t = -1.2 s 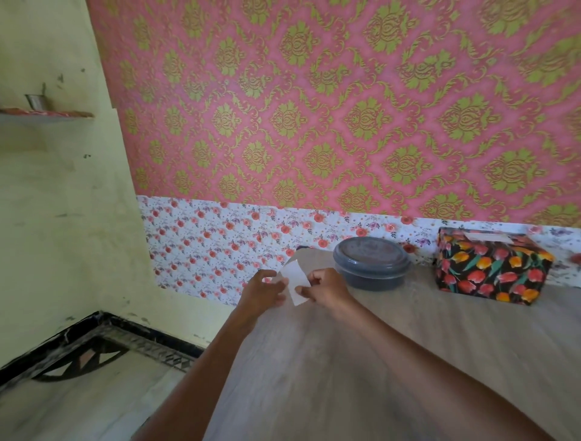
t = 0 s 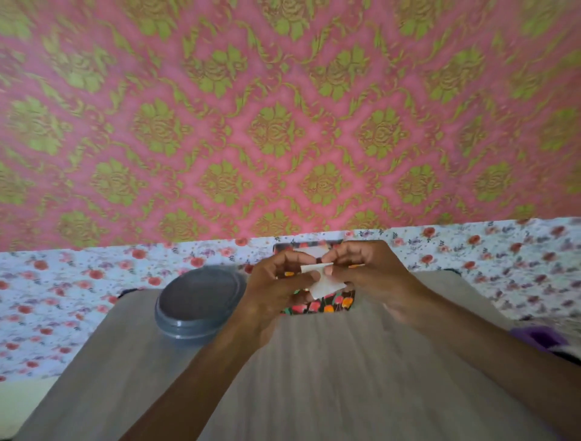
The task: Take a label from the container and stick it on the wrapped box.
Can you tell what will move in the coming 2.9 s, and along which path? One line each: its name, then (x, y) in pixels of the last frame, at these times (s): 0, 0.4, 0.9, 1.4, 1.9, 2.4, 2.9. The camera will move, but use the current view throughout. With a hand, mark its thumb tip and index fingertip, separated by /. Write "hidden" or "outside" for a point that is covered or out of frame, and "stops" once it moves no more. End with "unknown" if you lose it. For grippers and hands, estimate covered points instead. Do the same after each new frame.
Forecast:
white label backing paper: (321, 280) (317, 148) (262, 153) outside hidden outside outside
left hand: (317, 276)/(313, 265) (310, 148)/(308, 137) (247, 158)/(248, 158) outside unknown
right hand: (327, 273)/(325, 265) (335, 150)/(327, 135) (285, 153)/(256, 124) outside unknown

